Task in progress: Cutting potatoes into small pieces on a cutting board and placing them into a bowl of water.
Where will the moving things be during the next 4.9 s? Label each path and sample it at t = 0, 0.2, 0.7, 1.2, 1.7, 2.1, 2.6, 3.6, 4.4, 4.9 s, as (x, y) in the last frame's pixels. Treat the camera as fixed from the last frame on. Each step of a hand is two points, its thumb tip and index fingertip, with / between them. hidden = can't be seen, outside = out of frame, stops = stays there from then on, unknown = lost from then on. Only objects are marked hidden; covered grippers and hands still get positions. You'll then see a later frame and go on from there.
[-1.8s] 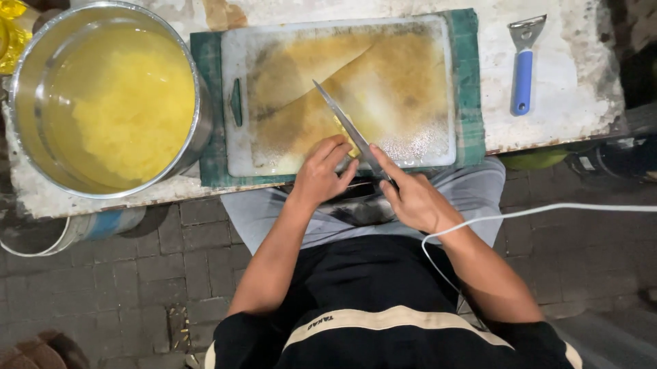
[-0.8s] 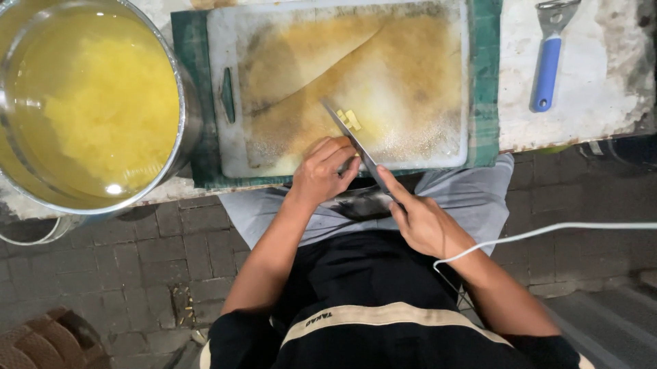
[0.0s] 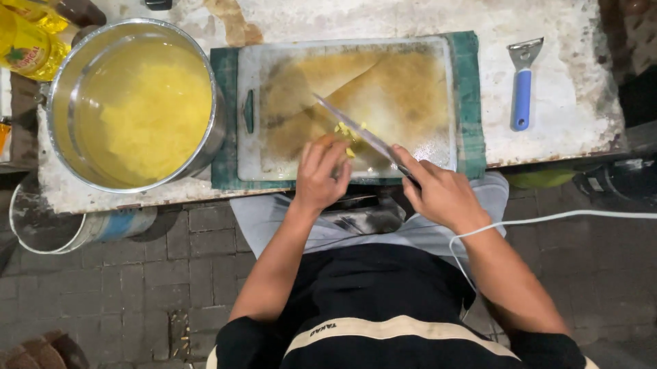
chef's knife with black handle: (377, 145) (366, 158) (438, 186) (377, 168) (356, 167) (312, 126) (234, 166) (388, 170) (394, 176) (418, 155)
small yellow potato pieces: (347, 136) (345, 131) (345, 131) (330, 129) (315, 127) (304, 125) hidden hidden hidden hidden
left hand: (348, 155)/(350, 143) (373, 171)/(397, 151) (338, 135)/(333, 105) (382, 139)/(361, 113) (367, 134)/(353, 106) (306, 123)/(275, 95) (57, 84)/(64, 73) (162, 128)/(146, 109) (140, 137)/(141, 111) (200, 72)/(198, 48)
right hand: (406, 182)/(395, 147) (406, 191)/(396, 162) (460, 224)/(462, 186) (378, 198)/(383, 169) (358, 190)/(358, 168) (335, 194)/(332, 161) (293, 205)/(266, 177) (409, 206)/(404, 169) (414, 213)/(409, 177) (426, 195)/(433, 160)

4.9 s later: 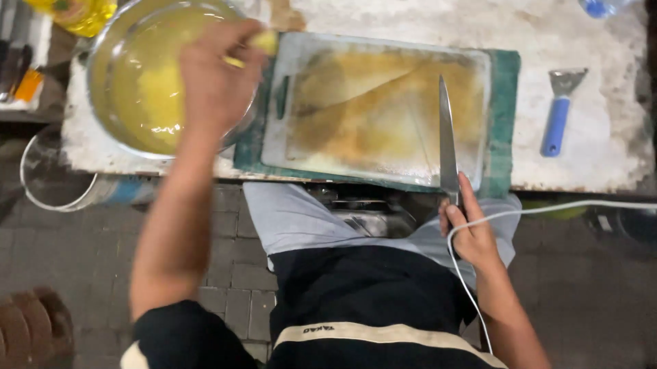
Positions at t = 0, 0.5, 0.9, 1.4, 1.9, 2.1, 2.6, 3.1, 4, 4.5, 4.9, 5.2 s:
chef's knife with black handle: (449, 167) (437, 182) (425, 178) (422, 188) (417, 174) (414, 165) (410, 165) (422, 188) (410, 165) (418, 184) (409, 172) (410, 158)
yellow potato slices: (258, 45) (391, 144) (401, 154) (403, 153) (402, 155) (402, 154) (400, 153) stops
left hand: (257, 52)/(261, 28) (394, 147)/(390, 141) (401, 163)/(401, 156) (400, 158)/(402, 156) (400, 158)/(404, 154) (400, 157)/(404, 155) (397, 160)/(399, 160) (395, 156)/(399, 157) stops
right hand: (451, 208)/(463, 175) (443, 223)/(448, 192) (433, 227)/(434, 191) (444, 241)/(438, 209) (441, 225)/(433, 189) (434, 211)/(424, 176) (431, 212)/(421, 179) (451, 247)/(440, 210) (431, 207)/(419, 172) (451, 241)/(438, 207) (431, 220)/(420, 187) (432, 202)/(425, 171)

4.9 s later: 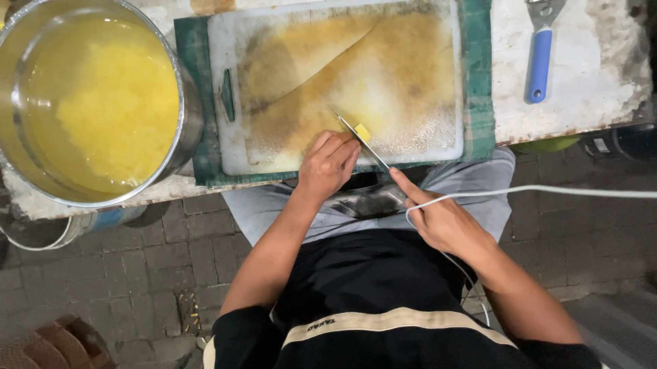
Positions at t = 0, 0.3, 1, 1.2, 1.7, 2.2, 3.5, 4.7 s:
chef's knife with black handle: (378, 159) (375, 145) (431, 158) (419, 161) (406, 168) (403, 165) (387, 166) (377, 164)
yellow potato slices: (361, 132) (361, 137) (366, 134) (369, 143) (366, 142) (362, 144) (360, 144) (356, 140)
left hand: (359, 145)/(360, 145) (359, 143)/(359, 143) (373, 145)/(370, 125) (375, 157)/(379, 139) (370, 153)/(358, 130) (371, 154)/(359, 135) (363, 149)/(359, 143) (356, 152)/(353, 149)
right hand: (409, 208)/(392, 173) (407, 189)/(394, 157) (448, 198)/(445, 167) (437, 203)/(431, 173) (440, 209)/(424, 181) (439, 215)/(426, 183) (426, 211)/(407, 181) (421, 210)/(399, 180)

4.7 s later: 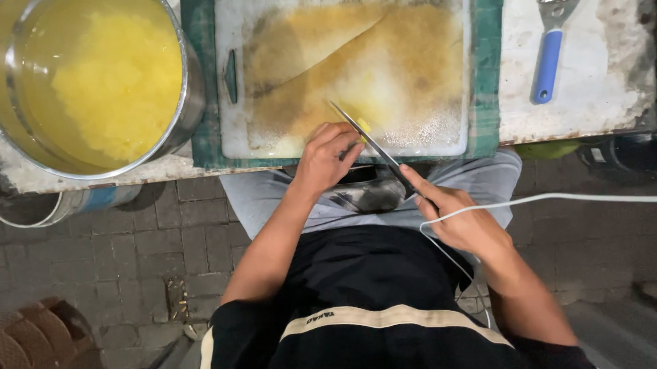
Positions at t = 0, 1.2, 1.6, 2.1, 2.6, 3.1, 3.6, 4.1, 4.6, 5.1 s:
chef's knife with black handle: (382, 155) (376, 153) (379, 156) (383, 142) (400, 164) (368, 154) (311, 126) (216, 143) (427, 108) (458, 118)
yellow potato slices: (362, 129) (361, 129) (361, 128) (357, 129) (359, 124) (355, 120) (287, 90) hidden hidden hidden
left hand: (361, 142)/(359, 138) (359, 143)/(355, 143) (360, 142)/(356, 141) (357, 142)/(351, 135) (361, 142)/(374, 127) (361, 139)/(367, 127) (300, 110)/(303, 93) (55, 60)/(26, 41) (127, 43)/(115, 52) (83, 59)/(92, 54)
right hand: (424, 203)/(404, 172) (417, 200)/(398, 169) (419, 204)/(399, 171) (409, 177)/(396, 148) (417, 197)/(415, 163) (380, 188)/(383, 151) (334, 171)/(324, 125) (260, 176)/(224, 125) (445, 155)/(457, 99) (468, 163)/(480, 117)

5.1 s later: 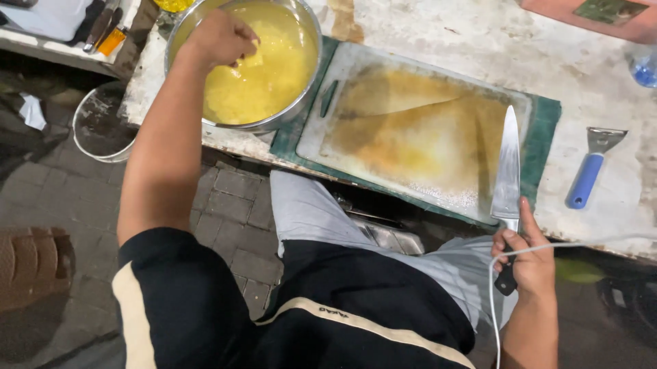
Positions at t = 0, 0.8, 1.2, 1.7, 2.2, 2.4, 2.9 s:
chef's knife with black handle: (506, 193) (490, 179) (462, 195) (445, 200) (444, 202) (441, 189) (453, 182)
yellow potato slices: (249, 53) (373, 139) (433, 180) (433, 179) stops
left hand: (250, 49)/(255, 49) (406, 141)/(410, 136) (432, 193)/(433, 178) (431, 182)/(431, 180) (432, 177)/(434, 175) (433, 177)/(435, 175) (427, 178)/(428, 179)
right hand: (505, 233)/(525, 198) (467, 220)/(502, 186) (465, 246)/(471, 213) (458, 255)/(455, 220) (459, 255)/(454, 219) (456, 242)/(451, 205) (462, 225)/(459, 186)

